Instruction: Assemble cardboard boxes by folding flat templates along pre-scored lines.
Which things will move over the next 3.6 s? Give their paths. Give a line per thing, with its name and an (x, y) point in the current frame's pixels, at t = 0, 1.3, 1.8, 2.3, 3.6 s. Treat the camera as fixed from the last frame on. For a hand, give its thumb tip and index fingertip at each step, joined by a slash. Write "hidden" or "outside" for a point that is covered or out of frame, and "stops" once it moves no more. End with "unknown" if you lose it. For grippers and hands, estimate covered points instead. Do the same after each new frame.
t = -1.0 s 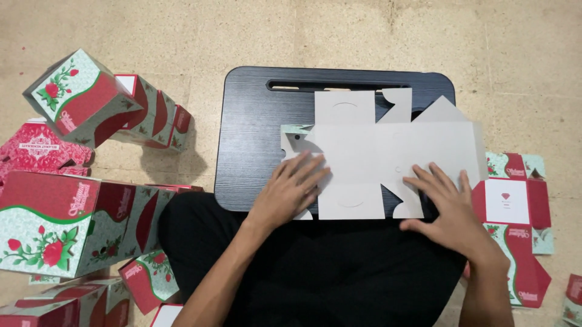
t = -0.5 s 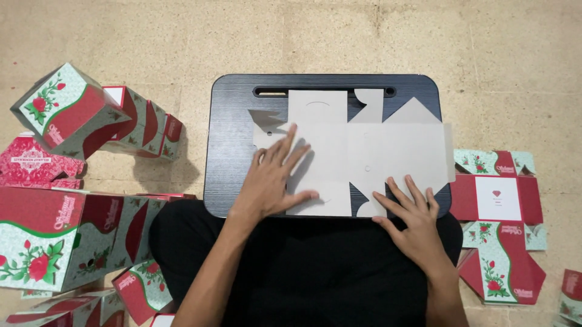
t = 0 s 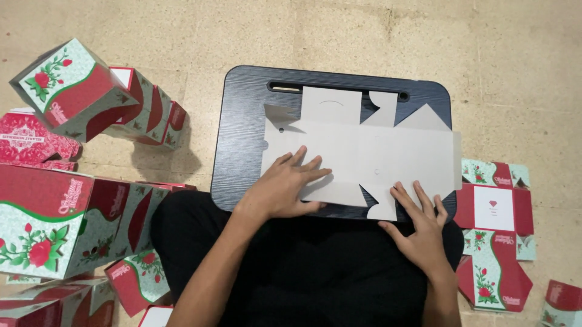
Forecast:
cardboard box template with white inside: (360, 156) (342, 143) (338, 139) (337, 139) (345, 150)
left hand: (321, 207)/(331, 171) (331, 170)/(319, 149) (339, 175)/(332, 164) (340, 171)/(333, 178) (271, 205)/(285, 193)
right hand: (381, 223)/(391, 190) (351, 176)/(340, 154) (352, 181)/(341, 163) (355, 179)/(342, 165) (349, 177)/(341, 177)

